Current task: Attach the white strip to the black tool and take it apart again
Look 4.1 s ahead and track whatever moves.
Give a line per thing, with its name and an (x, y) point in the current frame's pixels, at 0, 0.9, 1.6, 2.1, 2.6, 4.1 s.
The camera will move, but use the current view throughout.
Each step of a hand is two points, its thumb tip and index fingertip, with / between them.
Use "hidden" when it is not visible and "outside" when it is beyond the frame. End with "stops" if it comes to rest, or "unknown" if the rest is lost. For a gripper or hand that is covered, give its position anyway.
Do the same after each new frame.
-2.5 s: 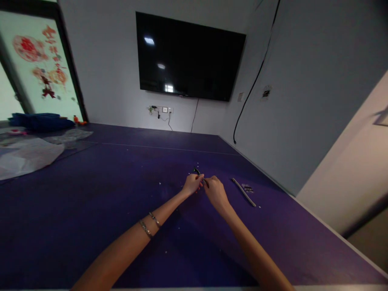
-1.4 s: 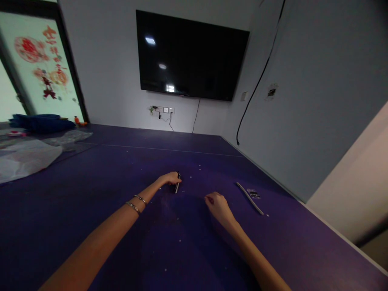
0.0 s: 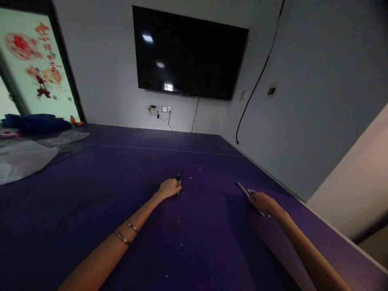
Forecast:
white toothbrush: (250, 198) (190, 188) stops
razor blade cartridge pack: (252, 192) (252, 192) (252, 192) (254, 193) (248, 191) (199, 182)
right hand: (249, 199)/(252, 204) (189, 188)/(191, 190) (221, 188)/(218, 185) (259, 198)/(250, 189) (252, 195)/(243, 189) (201, 187)/(196, 179)

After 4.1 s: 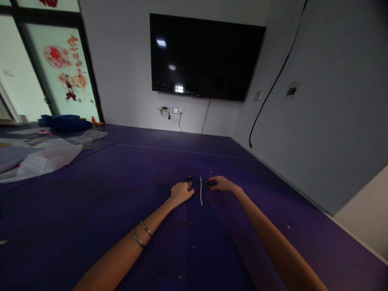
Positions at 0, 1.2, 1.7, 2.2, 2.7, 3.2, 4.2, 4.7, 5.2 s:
silver and black razor handle: (190, 184) (190, 187) (190, 187) (190, 187) (190, 187) (187, 187) (178, 186) (181, 187) (181, 190)
left hand: (194, 189)/(189, 192) (176, 176)/(173, 174) (176, 180)/(173, 175) (176, 180)/(173, 175) (182, 178)/(179, 179) (193, 183)/(190, 180) (183, 179)/(183, 183) (184, 179)/(186, 186) (185, 181)/(184, 188)
right hand: (213, 189)/(207, 181) (228, 190)/(224, 185) stops

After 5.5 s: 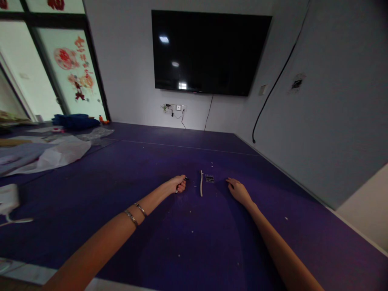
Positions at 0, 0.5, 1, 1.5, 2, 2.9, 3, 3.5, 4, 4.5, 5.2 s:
white toothbrush: (201, 184) (201, 184) (201, 184) (201, 184) (201, 184) (211, 169) (215, 163) (220, 158) (220, 159) (218, 161) (216, 160)
silver and black razor handle: (181, 184) (180, 184) (181, 181) (187, 168) (193, 167) (196, 168) (196, 168) (197, 166) stops
black razor handle: (186, 179) (197, 177) stops
left hand: (185, 176)/(184, 181) (185, 177)/(183, 181) (185, 173)/(185, 179) (190, 163)/(193, 164) (197, 164)/(195, 163) (201, 167)/(199, 165) (201, 166)/(198, 164) (202, 167)/(198, 164) stops
right hand: (230, 185)/(225, 180) (229, 185)/(225, 181) (230, 185)/(225, 180) (230, 184)/(225, 180) (230, 183)/(225, 179) (213, 172)/(214, 179) (218, 168)/(217, 174) (228, 161)/(224, 160) (226, 163)/(222, 162) stops

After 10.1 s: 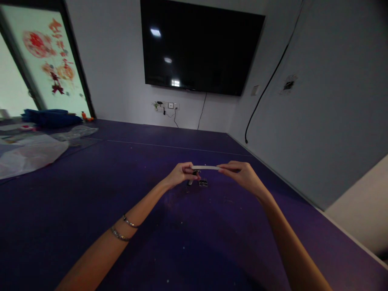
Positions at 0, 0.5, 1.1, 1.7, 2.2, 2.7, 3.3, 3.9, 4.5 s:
white toothbrush: (212, 168) (218, 154) (212, 172) (211, 179) (209, 177) (206, 180) (206, 179) (200, 182) (203, 179)
left hand: (198, 179)/(194, 174) (196, 169)/(192, 169) (193, 166)/(194, 167) (194, 171)/(194, 171) (194, 171)/(195, 170) (196, 170)/(196, 170) (197, 172)/(196, 170) stops
right hand: (221, 170)/(217, 167) (225, 162)/(221, 156) (215, 180)/(212, 171) (213, 189)/(211, 179) (211, 190)/(209, 178) (208, 191)/(206, 180) (205, 190)/(205, 178) (200, 192)/(201, 180) (200, 192)/(202, 179)

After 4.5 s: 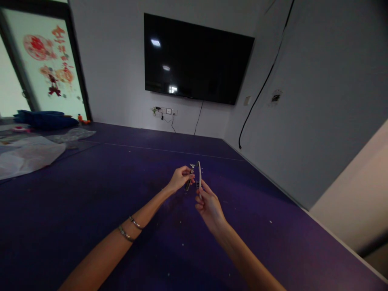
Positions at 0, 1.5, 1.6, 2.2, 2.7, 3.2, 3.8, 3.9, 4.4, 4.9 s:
white toothbrush: (200, 180) (210, 176) (212, 176) (208, 174) stops
left hand: (196, 175)/(192, 174) (191, 170)/(193, 171) (191, 170)/(193, 171) (192, 170)/(193, 178) (193, 172)/(192, 179) (193, 172)/(191, 179) (194, 173)/(192, 180) (194, 173)/(192, 180) (195, 173)/(195, 183) (195, 174)/(194, 183)
right hand: (197, 192)/(199, 181) (213, 184)/(208, 181) (215, 181)/(208, 183) unknown

